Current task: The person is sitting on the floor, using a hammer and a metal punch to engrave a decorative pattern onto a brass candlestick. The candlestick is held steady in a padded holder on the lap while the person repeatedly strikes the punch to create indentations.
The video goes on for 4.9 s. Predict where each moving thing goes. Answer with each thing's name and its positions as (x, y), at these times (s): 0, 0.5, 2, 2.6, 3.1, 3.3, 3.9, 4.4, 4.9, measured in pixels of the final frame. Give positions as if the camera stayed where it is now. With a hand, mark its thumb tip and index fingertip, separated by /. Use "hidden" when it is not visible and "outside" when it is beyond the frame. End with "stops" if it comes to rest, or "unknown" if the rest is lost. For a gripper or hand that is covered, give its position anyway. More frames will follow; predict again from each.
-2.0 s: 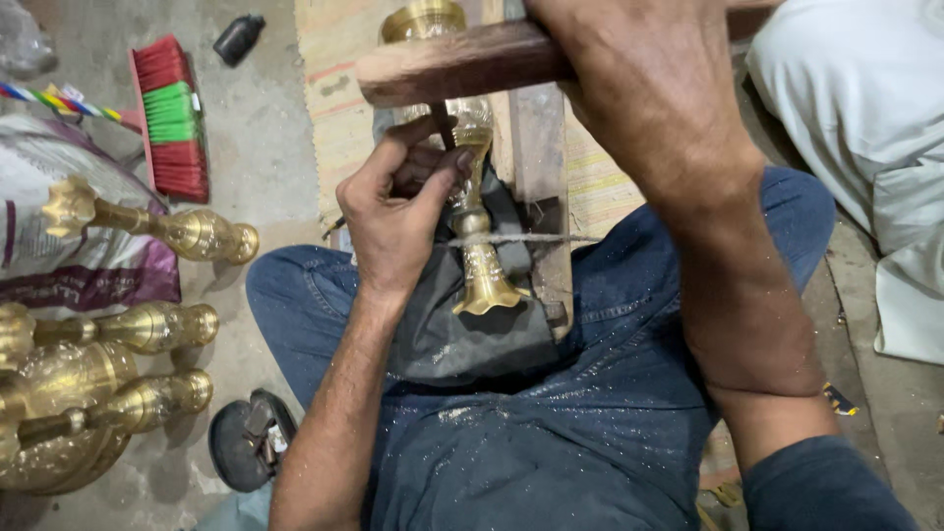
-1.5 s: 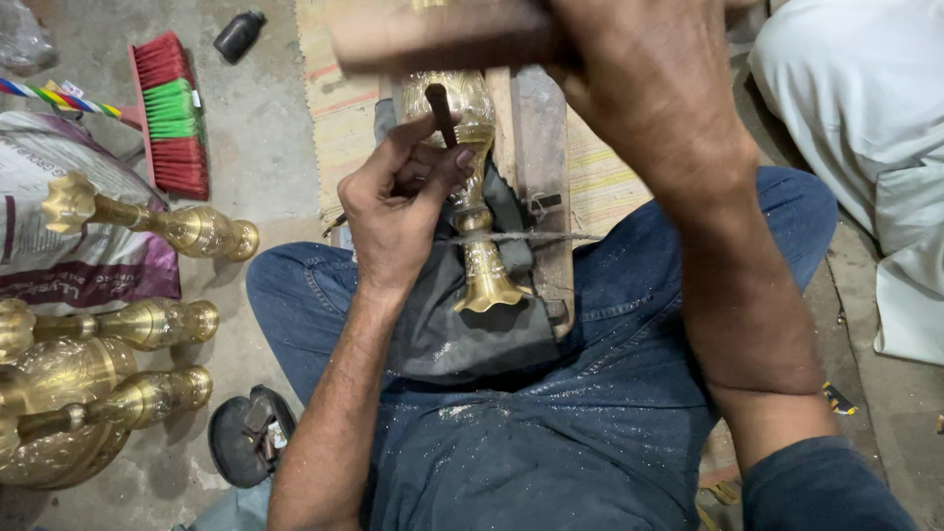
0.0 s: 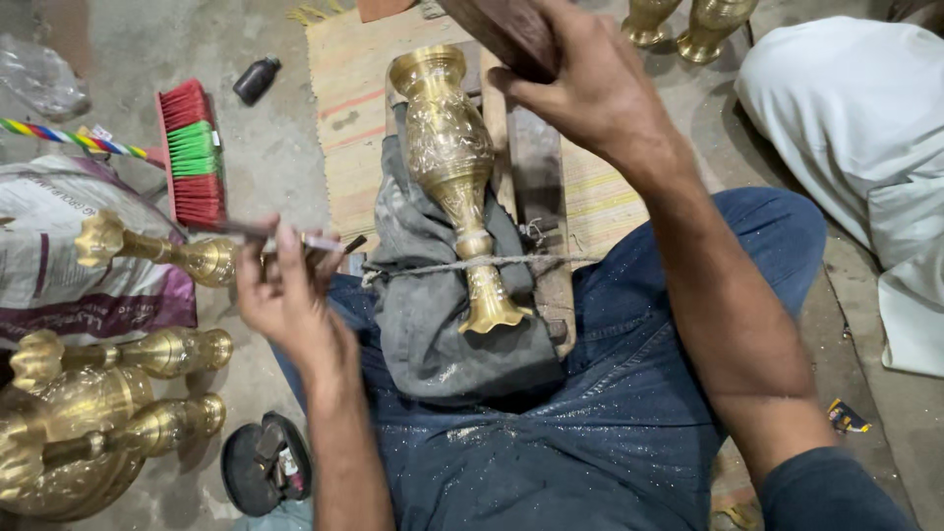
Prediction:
wooden block mallet: (513, 32) (553, 29) (556, 67) (557, 84) (549, 72) (554, 77) (551, 87) (548, 76) (580, 67)
metal punch: (277, 235) (419, 162) (477, 132) (477, 134) (480, 135) (482, 135) (481, 141) stops
left hand: (295, 235)/(282, 220) (444, 171)/(423, 134) (481, 162)/(470, 123) (483, 161)/(473, 121) (484, 166)/(476, 126) (483, 167)/(475, 131) (484, 169)/(478, 128) (483, 175)/(476, 136) (480, 176)/(473, 133)
right hand: (490, 80)/outside (555, 77)/(571, 26) (599, 79)/(597, 44) (593, 91)/(599, 60) (590, 95)/(590, 57) (591, 88)/(596, 52) (584, 95)/(594, 67) (591, 102)/(590, 54) (571, 90)/(595, 76)

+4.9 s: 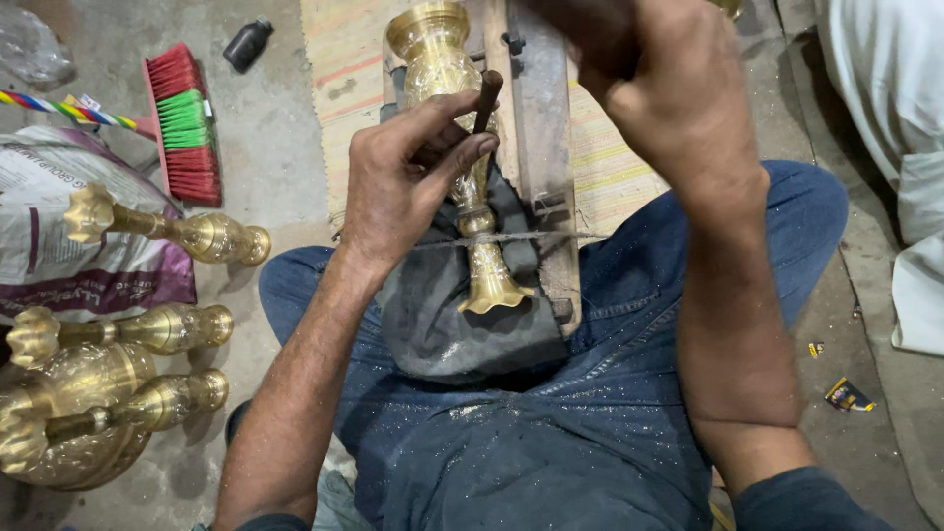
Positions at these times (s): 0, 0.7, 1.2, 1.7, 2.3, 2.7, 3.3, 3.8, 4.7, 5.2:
wooden block mallet: (593, 27) (605, 30) (580, 38) (553, 71) (585, 39) (601, 41) (537, 45) (505, 34) (457, 46) (516, 0)
metal punch: (482, 114) (472, 124) (471, 124) (471, 134) (473, 131) (471, 137) (467, 148) (395, 201) (484, 249) (441, 120)
left hand: (484, 147)/(477, 101) (475, 155)/(466, 104) (474, 155)/(466, 108) (474, 162)/(463, 113) (473, 163)/(465, 115) (470, 168)/(461, 118) (468, 172)/(462, 122) (443, 194)/(430, 162) (489, 242)/(507, 222) (459, 134)/(431, 84)
right hand: (583, 53)/(609, 37) (589, 65)/(598, 26) (585, 62)/(599, 39) (593, 71)/(598, 33) (578, 79)/(592, 48) (569, 79)/(592, 50) (577, 79)/(590, 39) (500, 94)/(529, 9) (452, 137)/(464, 8) (495, 67)/outside

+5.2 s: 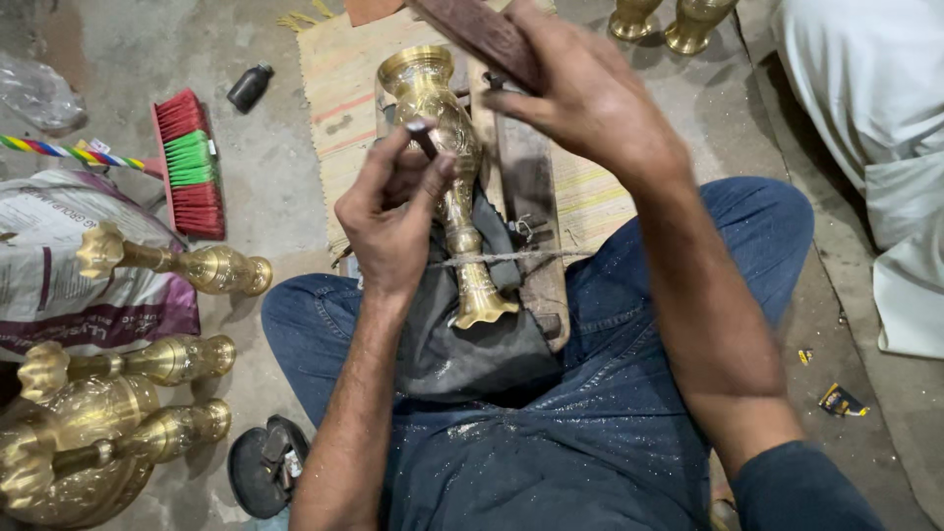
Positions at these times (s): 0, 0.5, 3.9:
wooden block mallet: (494, 41) (565, 34) hidden
right hand: (478, 101)/(499, 19) (534, 57)/(571, 38) unknown

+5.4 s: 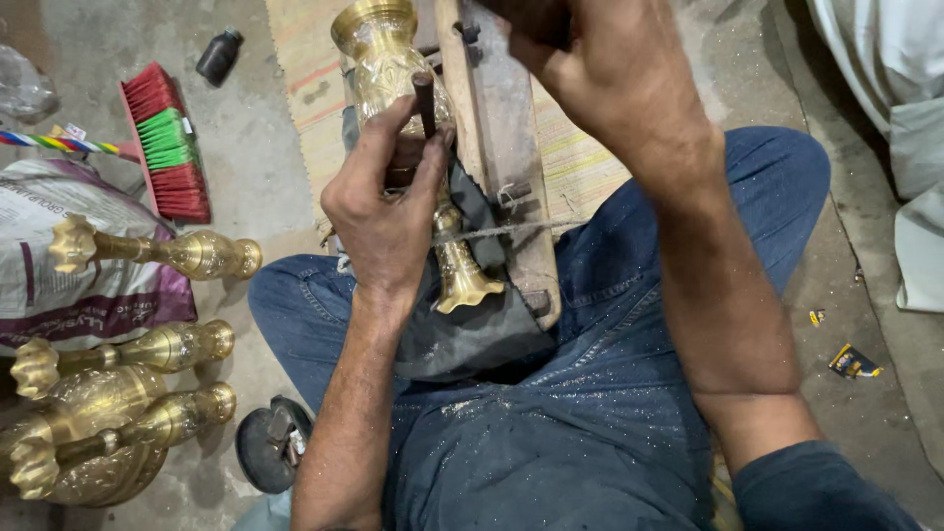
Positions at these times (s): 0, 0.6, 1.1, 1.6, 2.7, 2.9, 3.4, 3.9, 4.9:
wooden block mallet: hidden (469, 52) (479, 25) (580, 8) (485, 5) outside outside (544, 7) outside
metal punch: (428, 115) (442, 127) (435, 117) (444, 132) (423, 103) (435, 106) (444, 95) (443, 92) (444, 87)
left hand: (438, 142)/(411, 98) (453, 150)/(429, 109) (446, 147)/(418, 111) (455, 151)/(430, 116) (433, 129)/(407, 71) (441, 133)/(413, 74) (453, 128)/(433, 79) (454, 116)/(432, 62) (454, 124)/(432, 68)

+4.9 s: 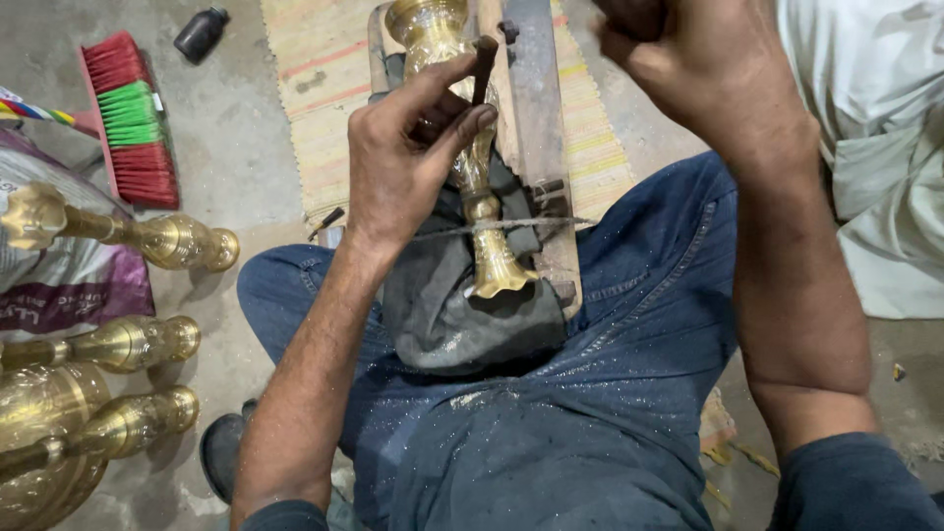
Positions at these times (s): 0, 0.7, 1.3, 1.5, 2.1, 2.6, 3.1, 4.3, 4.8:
wooden block mallet: (634, 18) (583, 40) (644, 25) (636, 27) (593, 40) (626, 31) (644, 31) (594, 66) (577, 62)
metal punch: (481, 83) (482, 96) (490, 89) (489, 91) (484, 101) (481, 108) (483, 109) (483, 123) (481, 131)
left hand: (486, 119)/(471, 63) (488, 124)/(477, 70) (492, 126)/(481, 69) (492, 129)/(480, 71) (489, 131)/(477, 74) (483, 140)/(474, 84) (483, 141)/(477, 85) (483, 149)/(477, 93) (474, 163)/(473, 118)
right hand: (605, 36)/(651, 42) (630, 59)/(633, 27) (614, 52)/(654, 47) (639, 40)/(659, 20) (622, 62)/(646, 32) (638, 56)/(645, 22) (603, 56)/(657, 46) (641, 71)/(648, 52) (631, 71)/(639, 40)

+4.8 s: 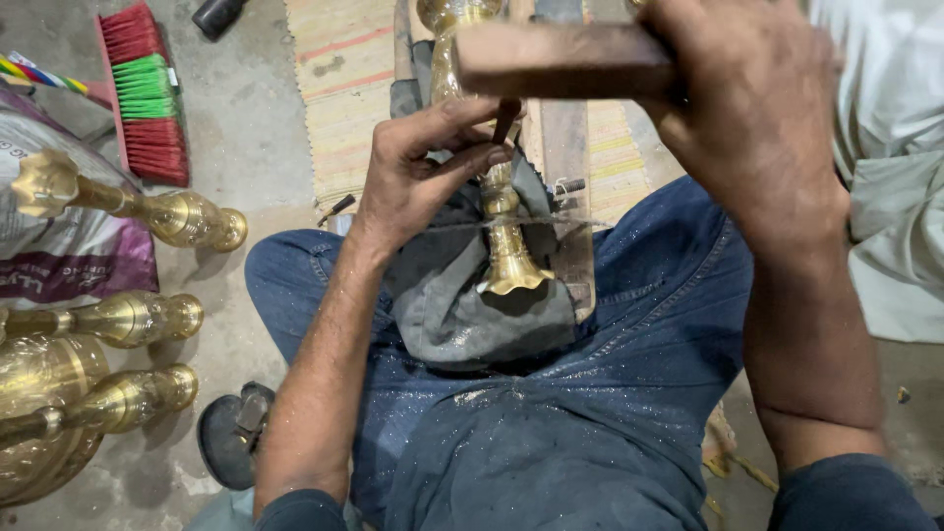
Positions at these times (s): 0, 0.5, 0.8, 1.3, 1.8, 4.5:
wooden block mallet: (605, 62) (454, 32) (527, 19) outside outside hidden
metal punch: (501, 127) (345, 132) (409, 109) (446, 95) (446, 92) (457, 101)
left hand: (493, 159)/(495, 112) (356, 134)/(328, 105) (432, 123)/(408, 93) (469, 116)/(438, 77) (469, 117)/(436, 67) (477, 131)/(446, 90)
right hand: (659, 75)/(672, 43) (469, 128)/outside (501, 110)/outside (529, 64)/outside outside unknown

